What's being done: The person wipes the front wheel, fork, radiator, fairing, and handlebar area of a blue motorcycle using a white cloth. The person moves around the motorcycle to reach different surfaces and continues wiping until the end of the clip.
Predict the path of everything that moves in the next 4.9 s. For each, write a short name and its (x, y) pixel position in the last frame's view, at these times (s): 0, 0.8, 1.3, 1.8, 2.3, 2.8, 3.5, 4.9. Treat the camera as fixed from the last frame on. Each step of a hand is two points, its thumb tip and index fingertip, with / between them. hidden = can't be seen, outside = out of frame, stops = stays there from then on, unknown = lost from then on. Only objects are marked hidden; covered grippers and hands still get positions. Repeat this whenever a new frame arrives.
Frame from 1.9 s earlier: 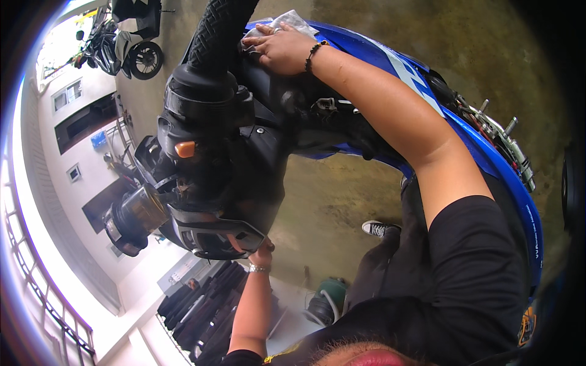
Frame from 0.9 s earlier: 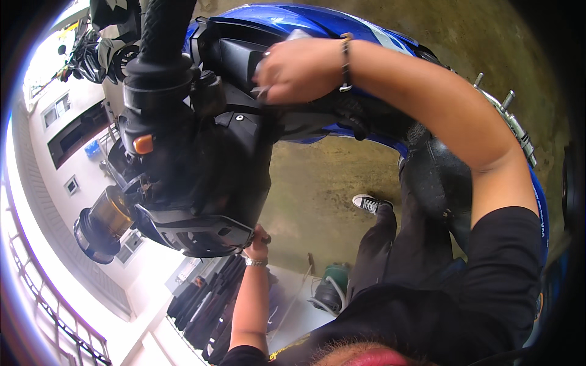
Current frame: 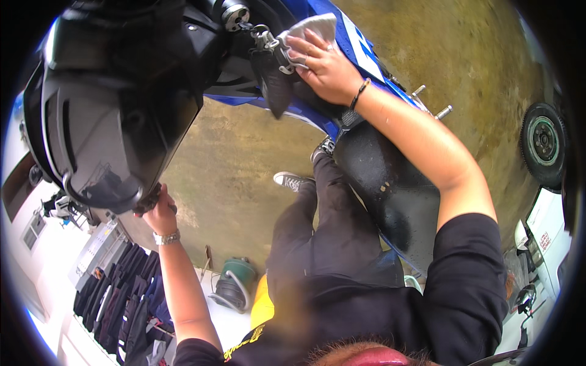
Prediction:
white cloth: (309, 35) (331, 95) (293, 177) (292, 154) (344, 84) (325, 129) (357, 75) (344, 64)
left hand: (163, 185)/(166, 194) (161, 171)/(165, 186) (186, 191)/(168, 184) (285, 152)/(284, 138) (350, 113)/(364, 95) (317, 137)/(321, 124) (361, 94)/(375, 84) (357, 82)/(362, 77)
right hand: (298, 66)/(288, 52) (306, 113)/(306, 99) (301, 173)/(303, 170) (302, 221)/(302, 199) (347, 240)/(343, 228) (357, 250)/(350, 239) (385, 233)/(378, 222) (413, 221)/(410, 213)

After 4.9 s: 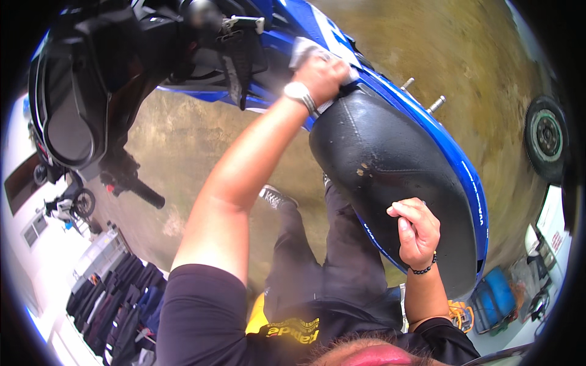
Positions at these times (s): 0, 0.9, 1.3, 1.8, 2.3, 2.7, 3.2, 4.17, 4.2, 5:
white cloth: (319, 57) (315, 127) (277, 75) (249, 114) (249, 47) (280, 144) (271, 101) (312, 124) (319, 128) (264, 90)
left hand: (333, 74)/(339, 69) (317, 136)/(318, 124) (311, 84)/(301, 64) (233, 113)/(240, 105) (283, 51)/(276, 37) (259, 133)/(259, 124) (286, 106)/(279, 98) (329, 132)/(315, 118) (328, 136)/(319, 124) (292, 92)/(281, 82)
right hand: (401, 217)/(396, 205) (339, 136)/(332, 111) (339, 153)/(339, 125) (343, 149)/(337, 127) (343, 148)/(338, 129) (344, 145)/(337, 127) (353, 138)/(349, 123) (357, 142)/(356, 121) (357, 142)/(357, 122) (357, 136)/(355, 120)

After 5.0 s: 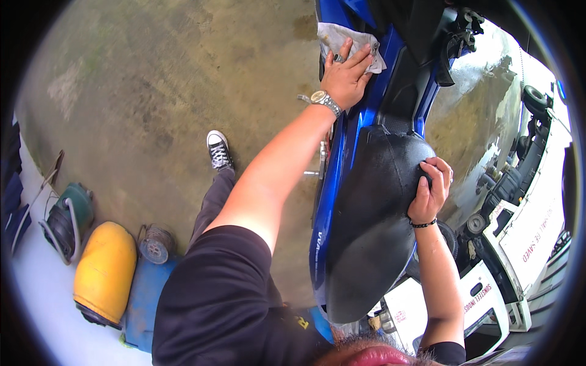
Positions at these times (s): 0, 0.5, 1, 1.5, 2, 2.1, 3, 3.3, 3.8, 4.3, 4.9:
white cloth: (350, 46) (332, 127) (371, 90) (334, 165) (373, 113) (367, 118) (367, 132) (348, 166) (349, 110) (335, 192) (386, 105)
left hand: (368, 77)/(372, 62) (329, 136)/(333, 133) (372, 115)/(382, 101) (335, 178)/(337, 171) (387, 130)/(390, 125) (377, 136)/(382, 127) (353, 163)/(370, 147) (339, 187)/(350, 175) (343, 123)/(347, 119) (327, 208)/(329, 206) (377, 121)/(381, 111)
right hand: (421, 178)/(423, 165) (420, 176)/(423, 164) (423, 174)/(424, 162) (427, 171)/(427, 160) (429, 171)/(428, 160) (429, 170)/(427, 160) (431, 174)/(431, 161) (430, 173)/(430, 161) (431, 172)/(432, 159) (430, 170)/(431, 159) (421, 172)/(424, 162)

